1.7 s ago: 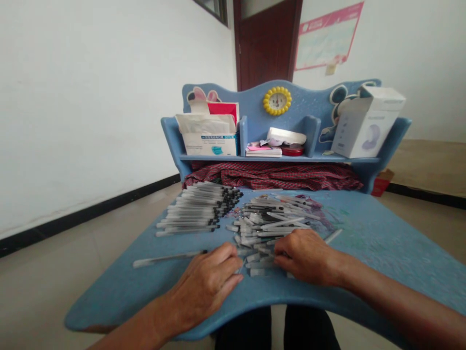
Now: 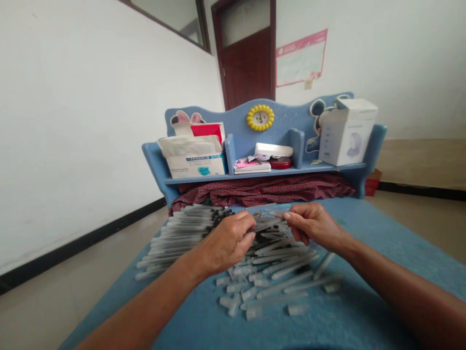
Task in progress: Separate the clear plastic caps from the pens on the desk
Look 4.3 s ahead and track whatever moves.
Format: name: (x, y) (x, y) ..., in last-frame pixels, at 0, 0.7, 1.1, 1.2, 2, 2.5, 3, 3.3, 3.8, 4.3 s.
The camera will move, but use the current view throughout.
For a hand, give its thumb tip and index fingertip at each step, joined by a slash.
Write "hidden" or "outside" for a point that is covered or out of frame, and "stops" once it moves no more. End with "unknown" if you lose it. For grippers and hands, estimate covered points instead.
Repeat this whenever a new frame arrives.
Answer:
translucent pen with black tip: (255, 229) (257, 234) (259, 235) (260, 234) (259, 235) (253, 228) (254, 235) (247, 231) (232, 220) (253, 237)
left hand: (252, 235)/(256, 238) (254, 240)/(258, 241) (255, 240)/(260, 241) (255, 239)/(260, 241) (256, 240)/(260, 243) (248, 232)/(250, 236) (251, 238)/(253, 243) (243, 235)/(244, 238) (231, 224)/(229, 228) (248, 240)/(249, 245)
right hand: (282, 216)/(294, 233) (280, 224)/(291, 238) (280, 225)/(289, 234) (279, 228)/(284, 228) (279, 227)/(289, 235) (278, 235)/(278, 236) (276, 229)/(282, 239) (286, 223)/(293, 229) (294, 241)/(301, 244) (288, 237)/(290, 237)

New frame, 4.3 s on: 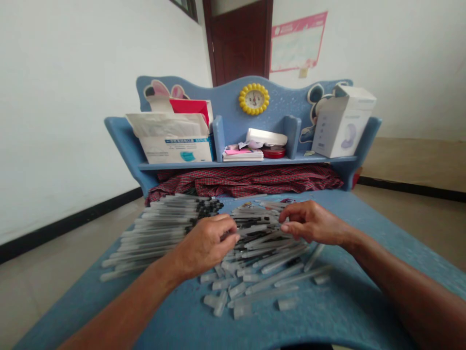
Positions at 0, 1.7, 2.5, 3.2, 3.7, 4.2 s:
translucent pen with black tip: (242, 231) hidden (188, 289) (152, 276) hidden hidden
translucent pen with black tip: hidden hidden hidden hidden (235, 232) (252, 230)
right hand: (280, 231)/(282, 232) (305, 220)/(304, 225) (275, 212)/(278, 218) (279, 220)/(280, 226) (270, 223)/(273, 234) (271, 226)/(277, 236)

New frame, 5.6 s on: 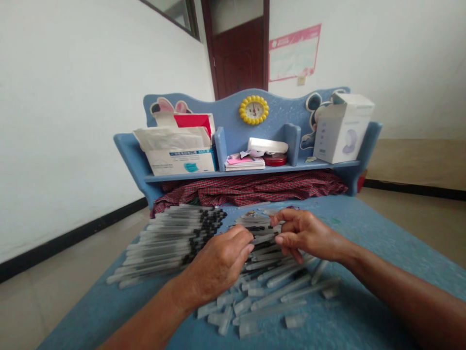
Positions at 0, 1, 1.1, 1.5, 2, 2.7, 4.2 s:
translucent pen with black tip: (257, 240) (252, 243) (252, 244) (242, 242) (212, 236) (235, 241) hidden
left hand: (250, 247)/(255, 250) (248, 247)/(248, 261) (247, 248)/(248, 261) (239, 249)/(236, 255) (213, 240)/(205, 246) (234, 247)/(230, 255) (183, 319)/(176, 336)
right hand: (273, 238)/(274, 233) (275, 240)/(281, 237) (274, 239)/(280, 236) (277, 232)/(282, 225) (281, 231)/(281, 230) (271, 225)/(269, 228) (324, 272)/(333, 276)

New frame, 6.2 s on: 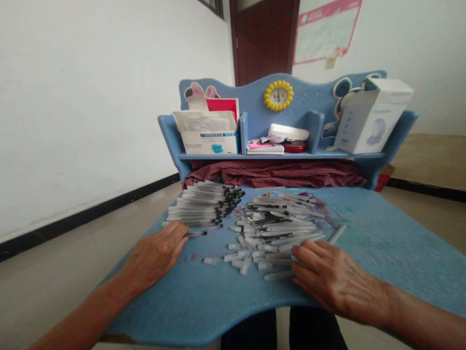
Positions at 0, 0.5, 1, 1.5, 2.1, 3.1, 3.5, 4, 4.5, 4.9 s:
translucent pen with black tip: (186, 234) (190, 231) (194, 232) (219, 228) (189, 232) stops
translucent plastic pen barrel: hidden hidden hidden hidden (285, 200) (279, 221) (279, 222) (280, 219) (282, 219) (286, 224)
left hand: (184, 238)/(187, 237) (188, 239)/(192, 236) (193, 239)/(197, 236) (219, 237)/(223, 233) (277, 208)/(281, 204) (271, 225)/(271, 229) (273, 226)/(271, 232) (273, 224)/(273, 230) (274, 224)/(272, 231) (282, 229)/(272, 247)
right hand: (297, 279)/(303, 285) (294, 237)/(298, 239) (295, 246)/(300, 248) (312, 229)/(312, 232) (300, 198)/(308, 216) (294, 220)/(300, 229) (293, 217)/(306, 232) (294, 225)/(293, 219) (293, 215)/(304, 228) (301, 222)/(306, 224)

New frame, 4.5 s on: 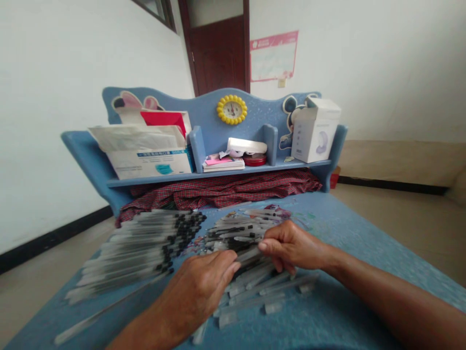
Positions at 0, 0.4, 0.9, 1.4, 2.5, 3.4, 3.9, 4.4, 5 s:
translucent plastic pen barrel: (246, 256) (250, 263) (250, 262) (249, 262) (209, 237) (241, 267) (241, 277) hidden hidden
left hand: (236, 266)/(237, 273) (246, 271)/(235, 300) (244, 270)/(233, 296) (242, 271)/(240, 288) (205, 242)/(200, 254) (232, 279)/(235, 282) (226, 286)/(210, 311) outside (210, 337)/(207, 343)
right hand: (257, 249)/(272, 261) (266, 260)/(273, 256) (269, 254)/(275, 251) (289, 242)/(285, 240) (287, 218)/(295, 223) (254, 277)/(253, 273) (263, 282)/(272, 284) (279, 268)/(291, 272) (253, 234)/(260, 231)

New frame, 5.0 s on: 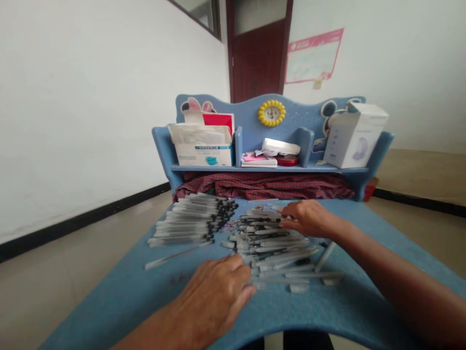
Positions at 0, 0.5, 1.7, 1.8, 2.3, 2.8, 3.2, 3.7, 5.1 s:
translucent plastic pen barrel: hidden hidden hidden hidden (265, 220) (263, 227) (266, 223) (266, 224) (268, 230)
left hand: (248, 285)/(244, 290) (279, 303)/(273, 302) (171, 264)/(172, 266) (176, 261)/(173, 267) (256, 226)/(254, 230) (255, 229)/(259, 232) (255, 226)/(259, 229) (254, 228)/(258, 229) (259, 233)/(252, 250)
right hand: (282, 221)/(287, 221) (293, 210)/(300, 217) (292, 220)/(292, 222) (291, 219)/(292, 223) (290, 210)/(298, 230) (282, 223)/(289, 230) (284, 221)/(291, 229) (283, 224)/(288, 226) (284, 229)/(290, 230)

